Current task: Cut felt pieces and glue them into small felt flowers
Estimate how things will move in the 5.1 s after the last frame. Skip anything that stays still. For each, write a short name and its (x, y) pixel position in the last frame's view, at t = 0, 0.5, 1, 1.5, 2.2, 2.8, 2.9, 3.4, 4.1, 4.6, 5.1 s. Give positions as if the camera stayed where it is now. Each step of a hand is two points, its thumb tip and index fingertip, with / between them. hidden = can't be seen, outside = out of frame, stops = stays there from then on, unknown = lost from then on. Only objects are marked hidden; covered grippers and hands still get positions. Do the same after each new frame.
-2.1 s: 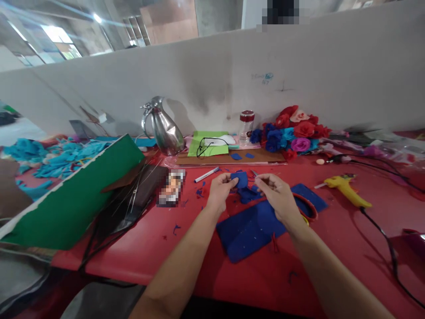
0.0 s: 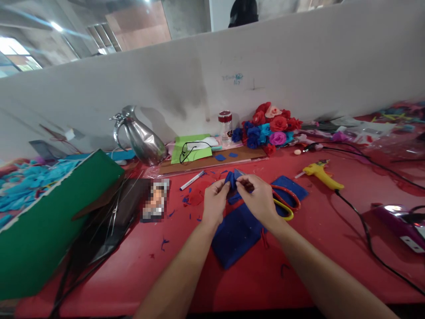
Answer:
small blue felt petal stack: (231, 179) (233, 177) (239, 177) (229, 186) (201, 196) (180, 203) stops
small red felt petal stack: hidden hidden (196, 196) (196, 196) (196, 196) (216, 187) (220, 184) (228, 182) (205, 184) (206, 176) (231, 183)
left hand: (235, 181)/(237, 182) (236, 182)/(238, 182) (242, 194)/(244, 179) (234, 187)/(234, 180) (190, 194)/(194, 186) (219, 180)/(214, 181) (228, 183)/(222, 181) (230, 187)/(226, 180) (202, 189)/(201, 187) (208, 177)/(206, 171) (228, 186)/(233, 183)
right hand: (238, 184)/(236, 184) (236, 186)/(232, 187) (238, 179)/(242, 182) (234, 188)/(235, 186) (242, 187)/(241, 186) (229, 191)/(230, 187) (224, 195)/(226, 189) (233, 184)/(236, 188) (233, 184)/(237, 187) (234, 185)/(237, 188) (237, 183)/(241, 185)

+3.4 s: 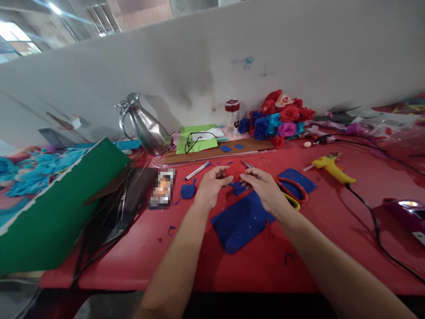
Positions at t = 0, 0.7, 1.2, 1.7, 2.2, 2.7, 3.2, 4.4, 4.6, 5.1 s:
small red felt petal stack: (235, 172) (210, 174) (212, 166) (238, 173) (242, 171) (242, 173) (242, 169) (243, 172) (239, 171) (239, 171)
left hand: (236, 178)/(232, 170) (207, 179)/(206, 177) (214, 168)/(211, 161) (234, 176)/(239, 174) (235, 178)/(239, 173) (239, 179)/(242, 172) (242, 172)/(240, 170) (242, 174)/(233, 176) (237, 171)/(229, 175) (236, 170)/(228, 173)
right hand: (239, 174)/(242, 178) (239, 175)/(243, 178) (240, 175)/(243, 179) (244, 173)/(247, 176) (240, 176)/(240, 172) (241, 172)/(243, 171) (243, 172)/(246, 170) (244, 174)/(251, 170) (241, 177)/(248, 173) (238, 179)/(242, 174)

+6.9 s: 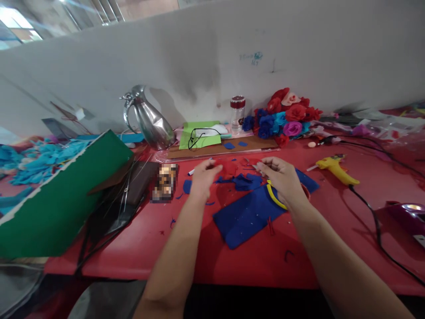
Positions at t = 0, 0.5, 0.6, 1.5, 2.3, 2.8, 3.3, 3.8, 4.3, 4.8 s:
small blue felt petal stack: (187, 187) (187, 187) (187, 187) hidden (205, 190) (202, 211) (199, 217) (207, 213) hidden hidden
small red felt petal stack: (214, 167) (183, 168) (182, 174) (192, 185) stops
left hand: (223, 168)/(220, 166) (192, 171)/(190, 161) (192, 177)/(190, 168) (220, 178)/(221, 173) (204, 194)/(211, 186) (199, 222)/(207, 224) (196, 228)/(203, 229) (192, 208)/(195, 194) (205, 231)/(214, 217) (127, 301)/(143, 290)
right hand: (257, 164)/(258, 166) (254, 165)/(257, 167) (254, 165)/(256, 167) (256, 164)/(256, 166) (252, 168)/(251, 170) (250, 172)/(249, 174) (245, 174)/(244, 174) (237, 185)/(233, 186) (232, 191)/(225, 190) (232, 190)/(228, 190)

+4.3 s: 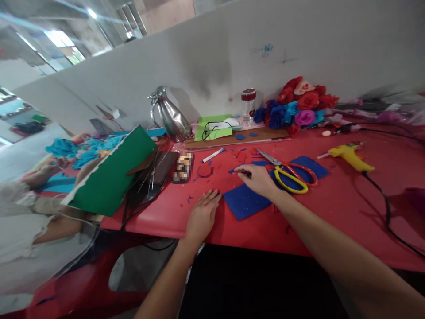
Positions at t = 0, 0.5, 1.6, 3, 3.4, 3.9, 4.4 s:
thin metal wire: hidden hidden hidden hidden hidden (153, 164) (162, 159)
left hand: (215, 205)/(223, 196) (157, 247)/(168, 242) (194, 234)/(206, 226) (216, 209)/(221, 200) (221, 207)/(224, 198) (154, 174)/(157, 171) (162, 167)/(160, 168)
right hand: (240, 174)/(233, 173) (240, 173)/(236, 173) (268, 167)/(262, 165) (347, 269)/(332, 257) (290, 183)/(286, 178) (294, 181)/(289, 177) (295, 180)/(289, 176)

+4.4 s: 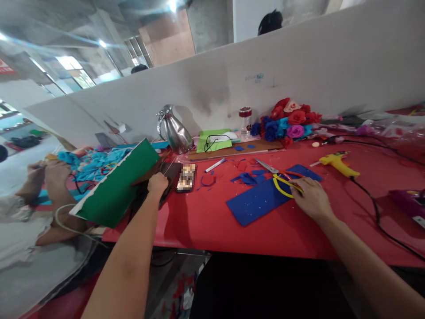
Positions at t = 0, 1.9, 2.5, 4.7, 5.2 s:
scissors with yellow and red handles: (280, 176) (280, 176) (280, 176) (278, 181) (264, 227)
thin metal wire: (167, 169) hidden (167, 231) (219, 188) (222, 191)
right hand: (293, 186)/(288, 183) (302, 195)/(295, 190) (299, 214)/(292, 207) (274, 188)/(280, 173) (257, 241)/(257, 222)

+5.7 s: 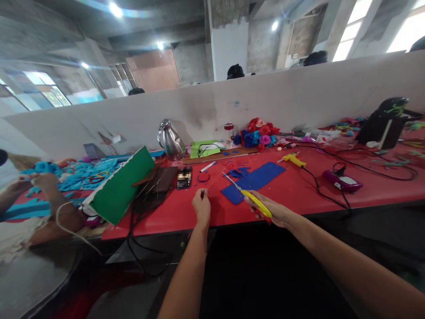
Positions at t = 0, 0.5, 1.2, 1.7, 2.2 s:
right hand: (241, 198)/(242, 196) (238, 195)/(240, 195) (239, 200)/(236, 188) (238, 189)/(239, 188) (239, 196)/(239, 188)

